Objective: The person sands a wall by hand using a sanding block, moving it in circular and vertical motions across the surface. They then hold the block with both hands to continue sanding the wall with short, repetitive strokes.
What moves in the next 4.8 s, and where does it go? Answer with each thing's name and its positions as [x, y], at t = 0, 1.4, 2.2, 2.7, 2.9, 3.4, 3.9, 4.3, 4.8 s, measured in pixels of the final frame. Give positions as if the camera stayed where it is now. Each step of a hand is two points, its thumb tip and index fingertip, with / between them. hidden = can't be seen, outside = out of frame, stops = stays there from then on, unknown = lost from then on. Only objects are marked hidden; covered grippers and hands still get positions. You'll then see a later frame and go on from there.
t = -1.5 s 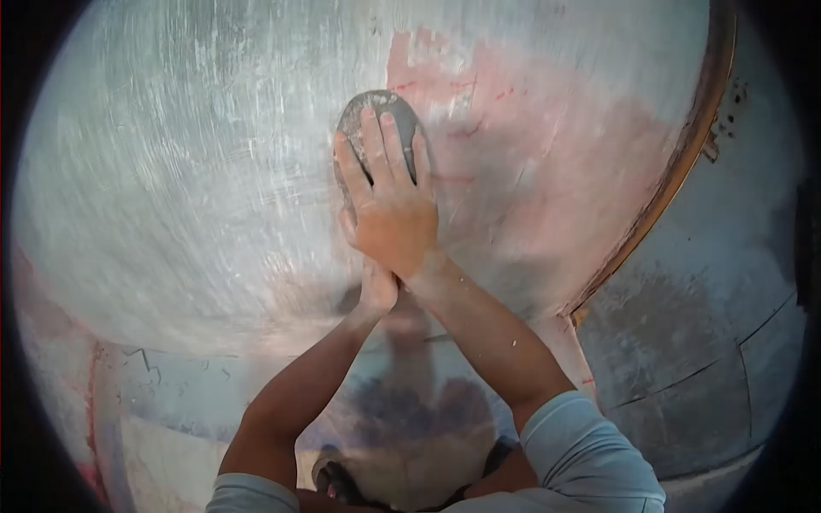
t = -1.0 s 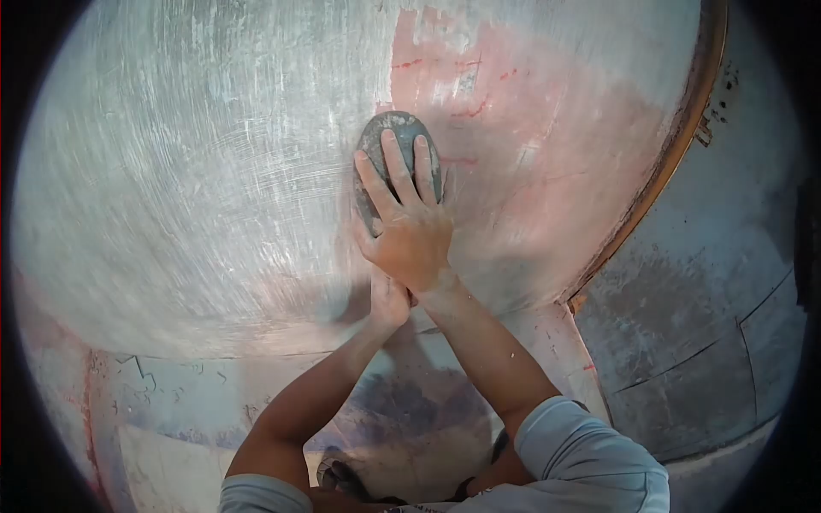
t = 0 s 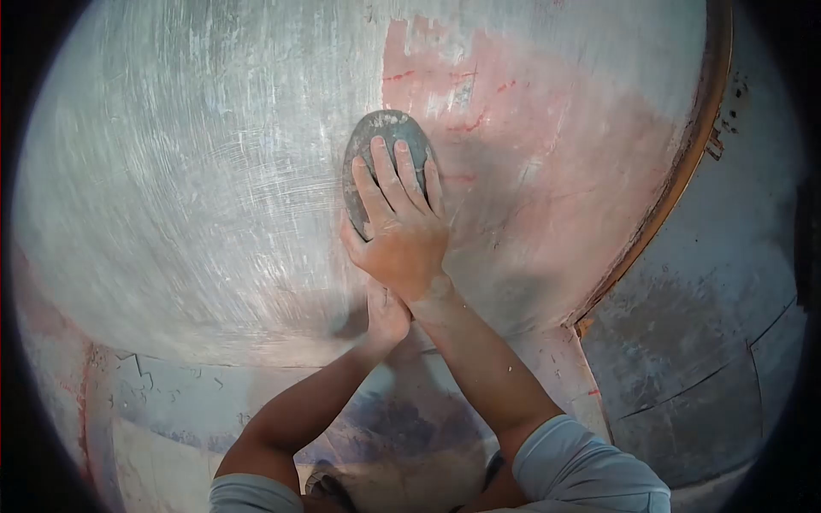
oval metal trowel (hand sanding tool): [390, 173] [394, 128] [392, 187] [387, 177] [388, 140] [385, 131] [386, 140] [383, 161] [387, 151]
left hand: [396, 270]/[414, 268] [393, 235]/[411, 246] [388, 280]/[402, 274] [395, 273]/[405, 266] [385, 253]/[393, 254] [383, 236]/[414, 255] [389, 239]/[411, 255] [390, 249]/[410, 277] [394, 245]/[411, 272]
right hand: [352, 213]/[357, 161] [351, 166]/[364, 103] [354, 225]/[360, 170] [352, 218]/[354, 163] [344, 181]/[350, 117] [341, 172]/[347, 103] [341, 184]/[346, 116] [341, 207]/[345, 136] [349, 198]/[347, 126]

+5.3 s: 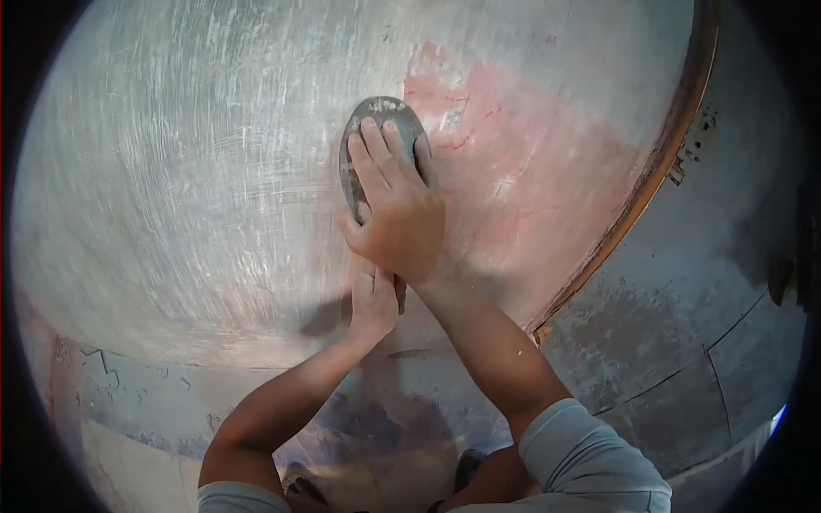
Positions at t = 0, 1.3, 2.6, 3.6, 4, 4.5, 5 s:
oval metal trowel (hand sanding tool): [386, 163] [388, 197] [417, 144] [409, 148] [423, 119] [422, 111] [428, 115]
left hand: [383, 251]/[397, 271] [424, 245]/[434, 179] [435, 185]/[466, 130] [429, 193]/[460, 137] [445, 157]/[470, 104] [443, 145]/[473, 93] [446, 151]/[477, 100]
right hand: [352, 201]/[359, 137] [393, 300]/[386, 275] [410, 255]/[401, 231] [393, 266]/[389, 241] [415, 234]/[402, 217] [412, 223]/[404, 202] [413, 220]/[398, 203]

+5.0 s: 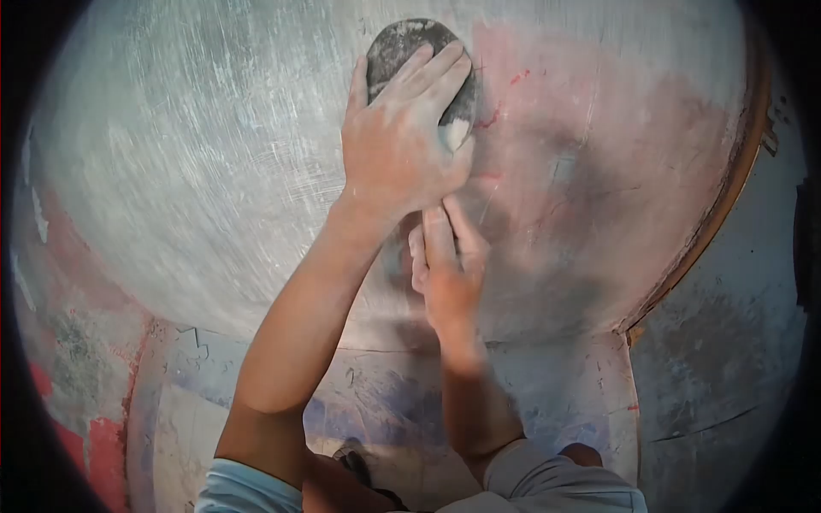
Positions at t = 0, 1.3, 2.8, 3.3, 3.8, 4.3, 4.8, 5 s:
oval metal trowel (hand sanding tool): [421, 97] [425, 184] [434, 151] [435, 125] [436, 111] [435, 100] [428, 91] [428, 168]
left hand: [450, 133]/[467, 67] [445, 228]/[466, 174] [460, 196]/[481, 131] [462, 169]/[484, 104] [466, 150]/[484, 83] [465, 137]/[484, 69] [460, 127]/[477, 63] [450, 206]/[472, 148]
right hand: [425, 213]/[419, 195] [432, 282]/[420, 273] [440, 255]/[431, 238] [441, 234]/[431, 218] [451, 223]/[438, 206] [442, 222]/[437, 199] [447, 210]/[435, 194] [435, 268]/[429, 247]

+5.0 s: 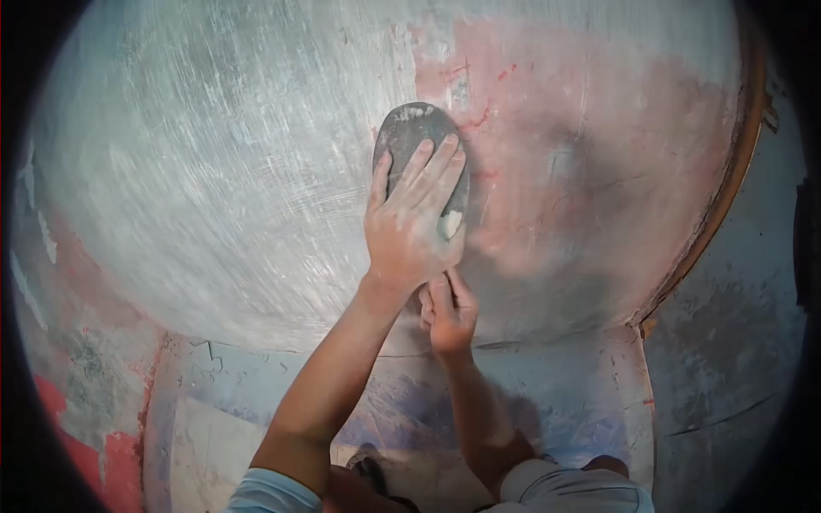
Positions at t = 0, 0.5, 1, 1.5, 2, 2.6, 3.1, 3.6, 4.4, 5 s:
oval metal trowel (hand sanding tool): [421, 172] [415, 166] [414, 167] [419, 184] [408, 185] [388, 190] [423, 180] [443, 159] [444, 144] [446, 137]
left hand: [445, 209]/[462, 149] [439, 204]/[455, 144] [439, 207]/[458, 144] [444, 221]/[460, 167] [432, 224]/[445, 169] [414, 231]/[425, 172] [448, 224]/[467, 165] [467, 203]/[491, 144] [473, 184]/[493, 126] [474, 177]/[495, 120]
right hand: [435, 272]/[429, 251] [430, 269]/[418, 258] [424, 276]/[411, 265] [431, 277]/[422, 266] [418, 280]/[411, 271] [408, 282]/[400, 286] [439, 276]/[431, 288] [449, 268]/[436, 264] [451, 253]/[439, 260] [457, 243]/[447, 263]

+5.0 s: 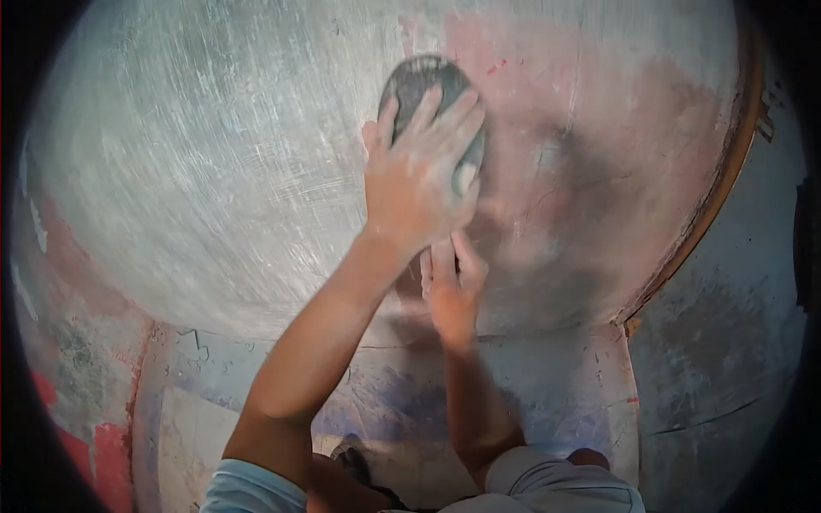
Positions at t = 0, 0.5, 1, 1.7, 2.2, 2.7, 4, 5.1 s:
oval metal trowel (hand sanding tool): [432, 130] [433, 98] [428, 102] [429, 138] [426, 87] [428, 72] [423, 151] [418, 153]
left hand: [459, 170]/[481, 113] [464, 133]/[486, 75] [454, 141]/[480, 80] [454, 182]/[474, 129] [460, 121]/[478, 60] [461, 104]/[482, 47] [446, 193]/[467, 140] [440, 193]/[464, 139]
right hand: [441, 234]/[430, 254] [445, 208]/[431, 202] [435, 211]/[423, 201] [434, 241]/[424, 240] [441, 198]/[427, 204] [439, 181]/[421, 189] [426, 249]/[417, 255] [421, 250]/[409, 250]

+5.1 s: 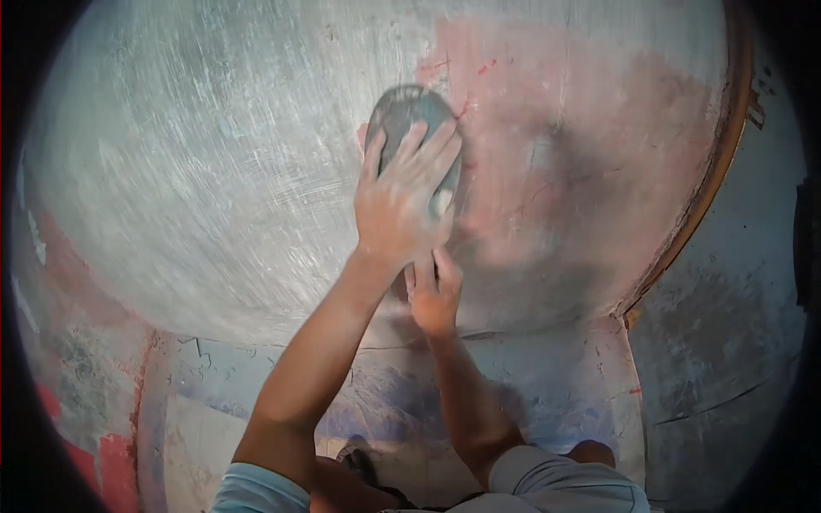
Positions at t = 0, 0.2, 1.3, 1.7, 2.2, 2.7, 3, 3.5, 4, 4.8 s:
oval metal trowel (hand sanding tool): [413, 153] [412, 166] [410, 152] [410, 142] [406, 135] [468, 163] [441, 178] [441, 167] [445, 178] [444, 127]
left hand: [436, 191]/[457, 138] [433, 209]/[454, 155] [432, 194]/[455, 139] [435, 182]/[455, 126] [432, 176]/[449, 118] [467, 240]/[432, 183] [453, 219]/[463, 221] [448, 197]/[466, 211] [456, 209]/[473, 226] [447, 228]/[454, 185]
right hand: [419, 248]/[407, 249] [422, 256]/[414, 272] [421, 244]/[420, 263] [423, 239]/[413, 253] [416, 240]/[414, 224] [459, 251]/[461, 228] [440, 270]/[445, 244] [449, 265]/[453, 235] [442, 277]/[449, 248] [439, 236]/[449, 207]

